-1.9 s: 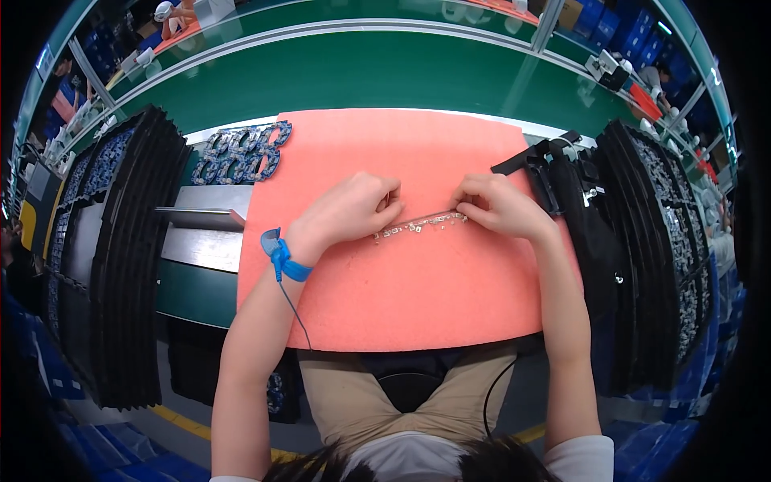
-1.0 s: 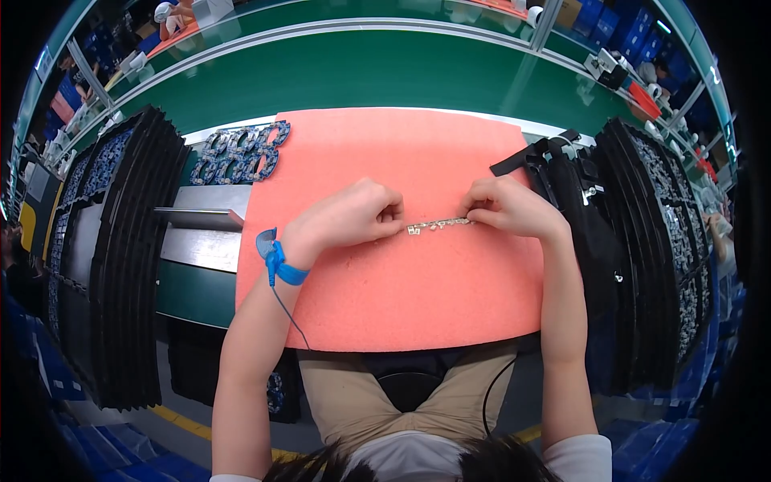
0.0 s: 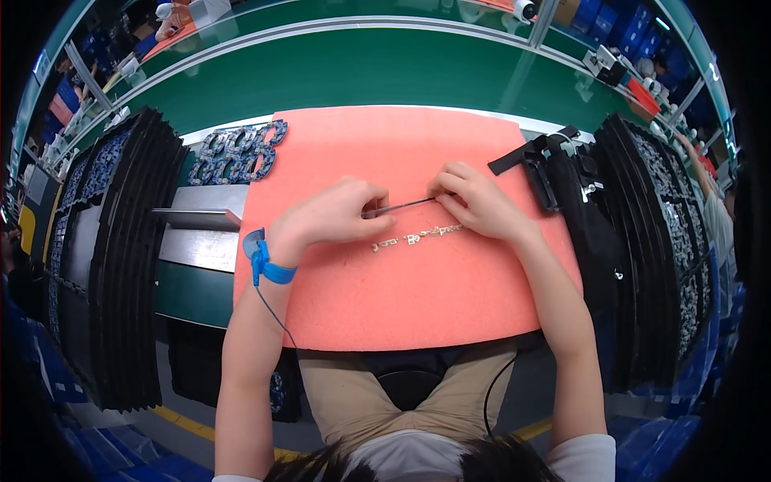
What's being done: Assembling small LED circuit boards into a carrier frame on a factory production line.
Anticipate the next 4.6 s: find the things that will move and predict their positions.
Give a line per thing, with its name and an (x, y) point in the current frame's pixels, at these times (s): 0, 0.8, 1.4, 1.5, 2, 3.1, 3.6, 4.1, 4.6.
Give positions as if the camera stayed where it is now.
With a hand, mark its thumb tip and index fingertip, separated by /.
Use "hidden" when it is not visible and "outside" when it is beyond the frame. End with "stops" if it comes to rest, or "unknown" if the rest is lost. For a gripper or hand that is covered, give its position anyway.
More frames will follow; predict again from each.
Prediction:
thin black strip: (407, 204) (406, 226) (422, 237) (419, 226) (428, 233) (455, 220) (448, 234) (443, 249) (436, 265)
pile of small pale board scraps: (418, 237) (418, 237) (427, 251) (429, 250) (429, 250) (433, 246) (433, 247) (430, 257) (428, 269)
left hand: (387, 223)/(373, 218) (389, 236)/(380, 235) (409, 253)/(399, 246) (404, 249)/(397, 240) (399, 244)/(396, 237) (410, 210)/(417, 205) (402, 218)/(410, 214) (395, 235)/(398, 231) (385, 250)/(390, 249)
right hand: (443, 198)/(438, 195) (435, 208)/(428, 207) (451, 219)/(446, 218) (448, 211)/(442, 209) (467, 217)/(460, 215) (502, 235)/(496, 230) (497, 252)/(493, 247) (492, 266)/(489, 260) (488, 276)/(483, 272)

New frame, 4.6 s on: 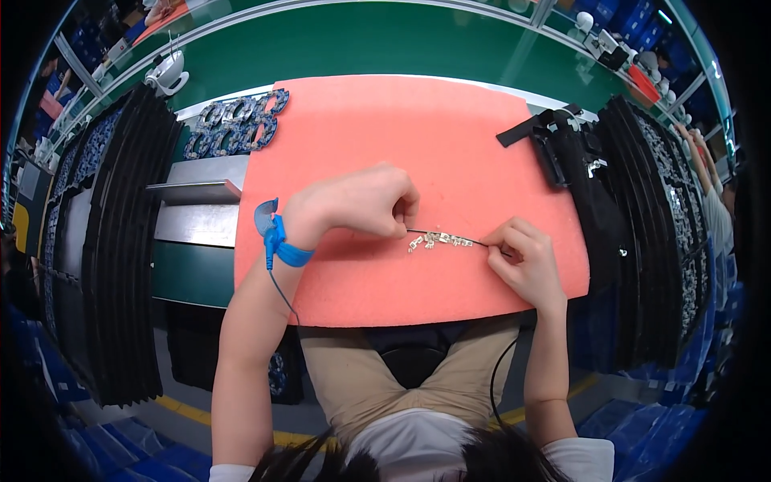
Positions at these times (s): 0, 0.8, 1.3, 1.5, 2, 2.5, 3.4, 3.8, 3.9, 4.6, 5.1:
thin black strip: (446, 235) (446, 223) (450, 220) (443, 216) (442, 250) (434, 225) (438, 222) (434, 234) (435, 236) (433, 257) (430, 244)
pile of small pale board scraps: (438, 240) (438, 250) (438, 250) (438, 250) (438, 255) (437, 242) (437, 242) (439, 240) (437, 243) (437, 263) (431, 268)
left hand: (394, 220)/(399, 219) (393, 210)/(401, 208) (399, 207)/(404, 203) (396, 204)/(401, 199) (391, 235)/(399, 235) (401, 199)/(408, 200) (396, 203)/(400, 203) (404, 265)/(402, 225) (401, 304)/(407, 229) (402, 313)/(405, 255) (408, 313)/(404, 237)
right hand: (498, 248)/(492, 243) (498, 235)/(492, 229) (500, 241)/(495, 233) (498, 234)/(494, 226) (494, 259)/(488, 253) (491, 238)/(485, 232) (490, 238)/(485, 233) (490, 244)/(484, 238) (487, 245)/(483, 239) (490, 258)/(484, 253) (485, 248)/(482, 241)

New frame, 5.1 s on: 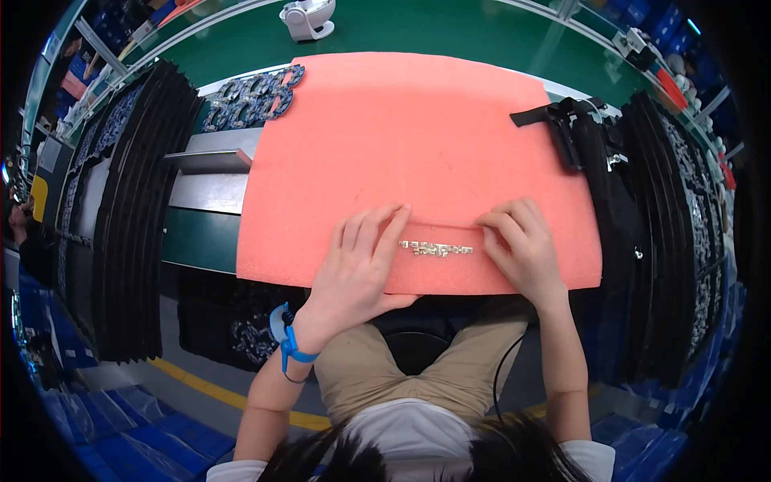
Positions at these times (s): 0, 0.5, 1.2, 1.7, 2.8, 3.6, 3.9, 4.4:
thin black strip: (436, 224) (435, 251) (431, 281) (432, 290) hidden hidden hidden hidden
pile of small pale board scraps: (435, 248) (438, 257) (433, 287) (430, 295) hidden hidden hidden hidden
panel of blue ring circuit boards: (252, 98) (252, 98) (252, 98) (252, 98) (252, 98) (258, 102) (253, 90) (247, 114)
left hand: (409, 292)/(408, 213) (410, 292)/(407, 244) (410, 307)/(405, 277) (412, 313)/(401, 285) (420, 308)/(400, 288) (425, 286)/(406, 276) (425, 277)/(407, 268) (324, 175)/(295, 152)
right hand: (493, 233)/(490, 225) (488, 259)/(486, 250) (485, 284)/(482, 276) (486, 290)/(482, 283) (484, 307)/(481, 301) (302, 78)/(320, 72) (287, 60)/(304, 44) (335, 104)/(359, 88)

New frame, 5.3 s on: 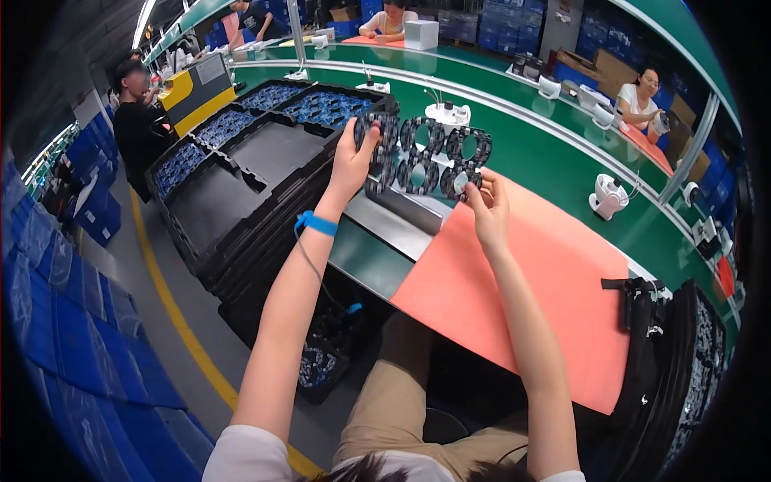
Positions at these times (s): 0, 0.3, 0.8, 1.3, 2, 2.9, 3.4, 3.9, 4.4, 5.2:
panel of blue ring circuit boards: (422, 158) (414, 160) (418, 163) (406, 167) (409, 159) (402, 147) (344, 121) (562, 238) (549, 253) (551, 260)
left hand: (375, 127)/(373, 128) (373, 118)/(366, 124) (381, 127)/(374, 121) (385, 137)/(361, 131) (397, 132)/(369, 126) (414, 156)/(383, 146) (380, 128)/(358, 112) (556, 254)/(550, 222) (537, 270)/(536, 240) (541, 276)/(554, 237)
right hand: (466, 185)/(471, 177) (447, 199)/(453, 189) (445, 203)/(453, 196) (445, 191)/(469, 160) (420, 135)/(438, 145) (450, 171)/(457, 164) (448, 234)/(446, 229) (512, 423)/(504, 421) (529, 390)/(520, 371) (551, 241)/(548, 249)

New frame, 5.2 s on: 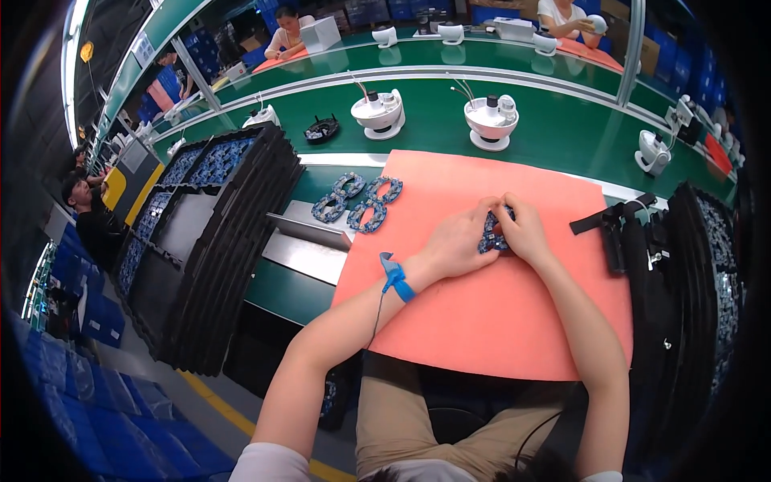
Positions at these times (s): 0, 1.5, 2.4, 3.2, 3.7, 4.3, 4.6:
panel of blue ring circuit boards: (495, 230) (501, 245) (507, 238) (488, 219) (470, 220) (460, 218) (324, 404)
left hand: (495, 248)/(495, 199) (518, 263)/(509, 220) (511, 256)/(501, 258) (489, 222)/(485, 214) (477, 204)/(475, 214) (444, 199)/(453, 233) (311, 385)/(321, 397)
right hand: (496, 202)/(499, 211) (508, 188)/(503, 214) (501, 200)/(514, 225) (488, 204)/(489, 198) (468, 227)/(476, 217) (490, 201)/(476, 215) (460, 240)/(467, 240)

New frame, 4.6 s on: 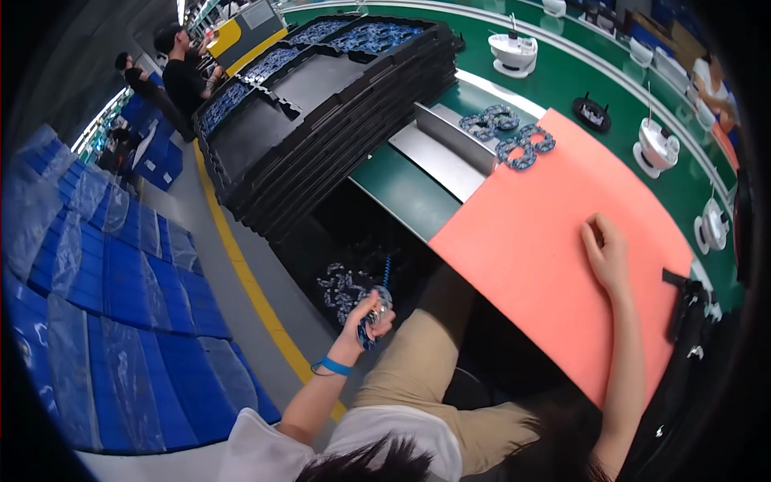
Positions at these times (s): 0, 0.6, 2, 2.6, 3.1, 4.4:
panel of blue ring circuit boards: (375, 316) hidden hidden (374, 260) (523, 230) (524, 235)
right hand: (586, 227)/(591, 230) (594, 234)/(597, 240) (590, 231)/(595, 236) (581, 237)/(584, 239) (546, 257)/(544, 252) (545, 258)/(540, 260)

